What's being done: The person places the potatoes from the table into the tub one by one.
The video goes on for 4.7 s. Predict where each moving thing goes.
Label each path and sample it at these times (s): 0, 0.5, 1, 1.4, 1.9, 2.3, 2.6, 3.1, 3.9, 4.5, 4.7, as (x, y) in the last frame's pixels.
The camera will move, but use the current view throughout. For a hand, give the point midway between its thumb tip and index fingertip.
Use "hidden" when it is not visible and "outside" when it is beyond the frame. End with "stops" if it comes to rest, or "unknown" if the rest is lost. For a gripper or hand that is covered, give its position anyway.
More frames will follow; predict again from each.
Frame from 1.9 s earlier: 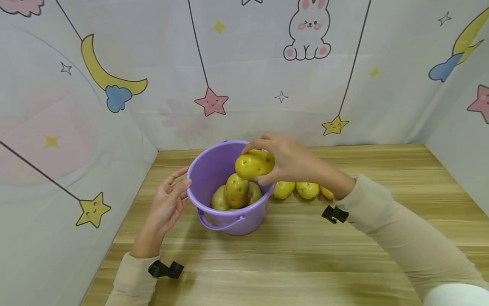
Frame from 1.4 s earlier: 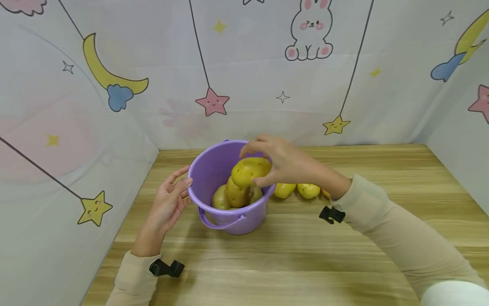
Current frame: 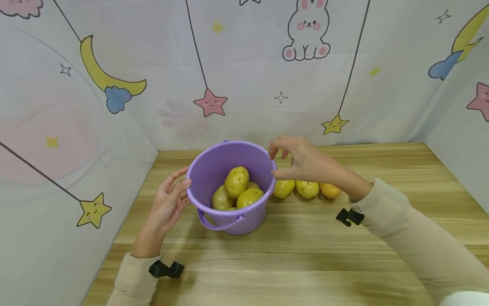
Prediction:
right hand: (266, 167) (274, 168) (277, 173) (274, 177) (276, 179) (272, 180) (271, 182) (271, 187) stops

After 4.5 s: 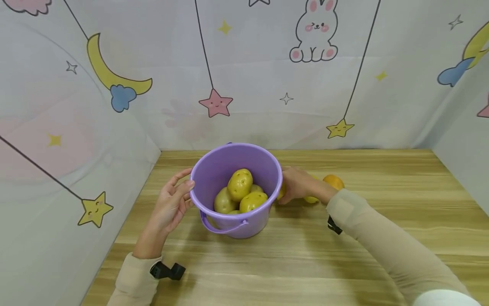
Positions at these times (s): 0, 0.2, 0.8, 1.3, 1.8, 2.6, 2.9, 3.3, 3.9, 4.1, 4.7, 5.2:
smooth oval yellow potato: (283, 189) (283, 188) (285, 185) (287, 180) (293, 178) (299, 168) (301, 163) (298, 155) (286, 156) (280, 158) (257, 168) (249, 185)
right hand: (271, 191) (272, 190) (274, 187) (276, 182) (283, 182) (288, 173) (290, 168) (287, 162) (274, 162) (267, 165) (244, 176) (236, 178)

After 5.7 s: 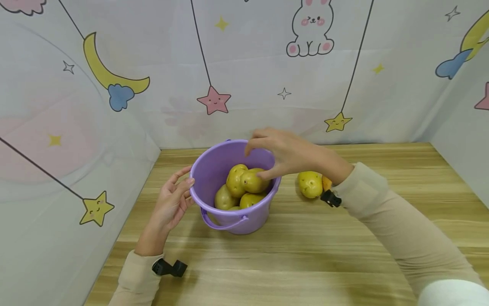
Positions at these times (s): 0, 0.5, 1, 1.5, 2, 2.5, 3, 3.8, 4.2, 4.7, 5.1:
right hand: (249, 166) (260, 164) (273, 161) (282, 163) (289, 171) (293, 179) (296, 184) (298, 188) (297, 188) (297, 190) (297, 183)

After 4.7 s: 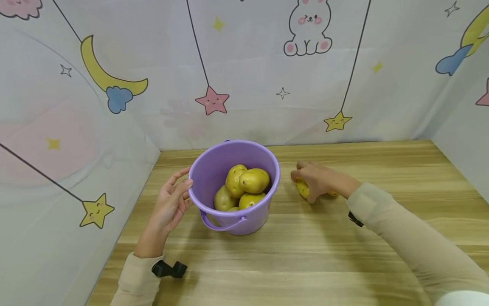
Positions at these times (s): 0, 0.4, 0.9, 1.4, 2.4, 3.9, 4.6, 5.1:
yellow potato with dark eyes: (304, 188) (304, 183) (304, 174) (305, 168) (300, 150) (250, 163) (227, 185) (219, 197)
right hand: (297, 190) (297, 184) (297, 179) (298, 173) (293, 155) (243, 170) (225, 178) (241, 170)

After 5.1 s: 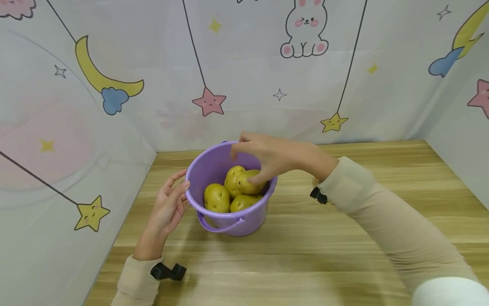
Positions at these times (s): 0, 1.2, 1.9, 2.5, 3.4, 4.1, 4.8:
orange-brown potato: (328, 182) (328, 182) (328, 182) (327, 182) (326, 182) (320, 168) (296, 149)
right hand: (239, 171) (296, 166) (310, 176) (314, 180) (316, 184) (310, 172) (287, 156)

